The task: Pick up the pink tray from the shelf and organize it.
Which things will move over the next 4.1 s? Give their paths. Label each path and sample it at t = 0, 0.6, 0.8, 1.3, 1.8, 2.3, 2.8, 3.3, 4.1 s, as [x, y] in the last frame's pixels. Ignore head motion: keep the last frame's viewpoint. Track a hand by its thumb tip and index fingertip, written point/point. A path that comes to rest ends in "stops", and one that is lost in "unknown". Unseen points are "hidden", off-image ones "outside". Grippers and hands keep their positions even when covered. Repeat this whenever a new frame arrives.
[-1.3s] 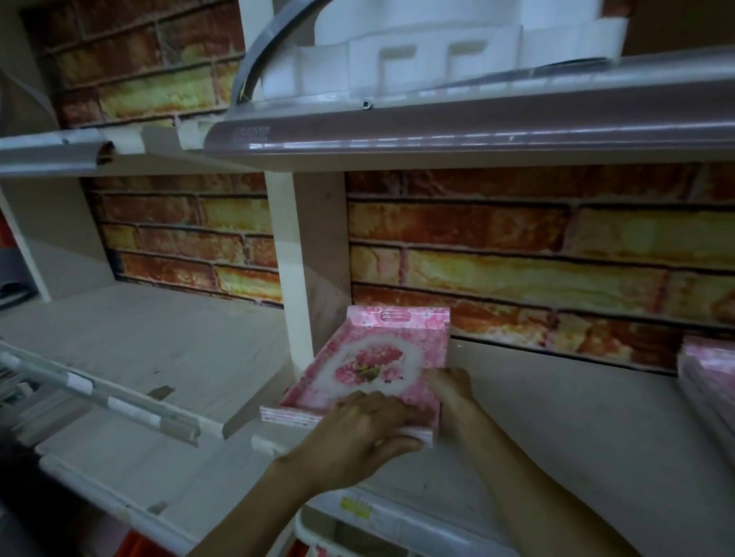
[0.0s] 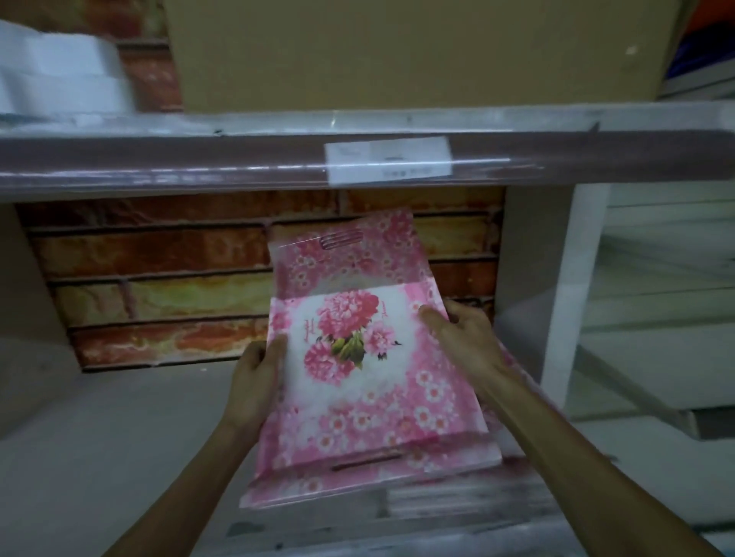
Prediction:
stack of small pink floral trays: [358, 356] [472, 358] [470, 377] [465, 392] [467, 392] [464, 383] [464, 383] [456, 384] [346, 464]
stack of large pink floral trays: [465, 488] [465, 488] [465, 488] [465, 488] [465, 488] [485, 507] [479, 484] [477, 495] outside
left hand: [282, 336]/[286, 359] [399, 333]/[392, 363] [395, 350]/[389, 375] [393, 368]/[384, 397] [393, 373]/[384, 399] [381, 367]/[399, 371] [373, 350]/[390, 356] [399, 361]/[402, 375] [225, 466]/[232, 483]
right hand: [422, 307]/[421, 324] [526, 333]/[524, 344] [523, 354]/[515, 366] [518, 370]/[527, 386] [517, 366]/[517, 372] [528, 359]/[508, 377] [521, 342]/[502, 357] [507, 359]/[495, 372] [400, 371]/[380, 387]

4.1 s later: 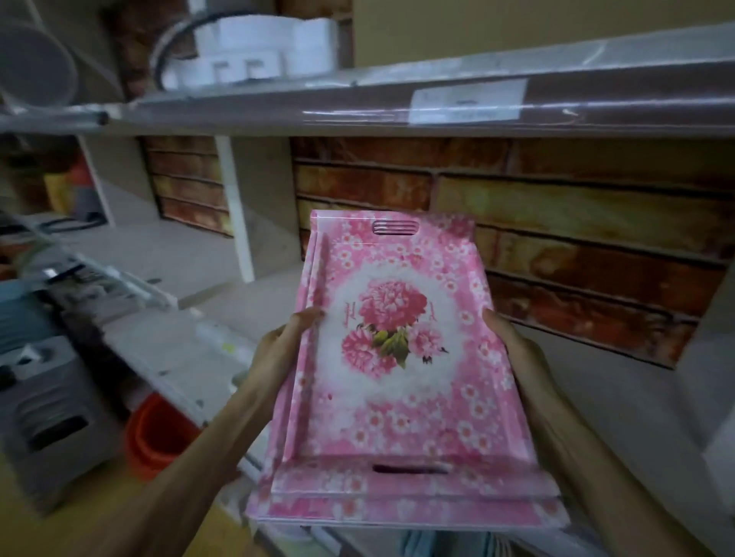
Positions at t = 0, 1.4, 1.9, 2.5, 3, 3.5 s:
stack of small pink floral trays: [396, 356] [64, 270] [129, 243] [180, 234] [195, 242] [196, 244]
stack of large pink floral trays: [404, 512] [54, 338] [100, 284] [132, 252] [147, 254] [147, 257]
left hand: [321, 309]/[330, 330] outside/[3, 260] [91, 226]/[101, 236] [168, 217]/[178, 233] [189, 228]/[195, 240] [189, 227]/[196, 243]
right hand: [478, 318]/[464, 331] [120, 239]/[123, 249] [172, 223]/[173, 231] [210, 227]/[217, 234] [222, 235]/[227, 242] [223, 237]/[225, 252]

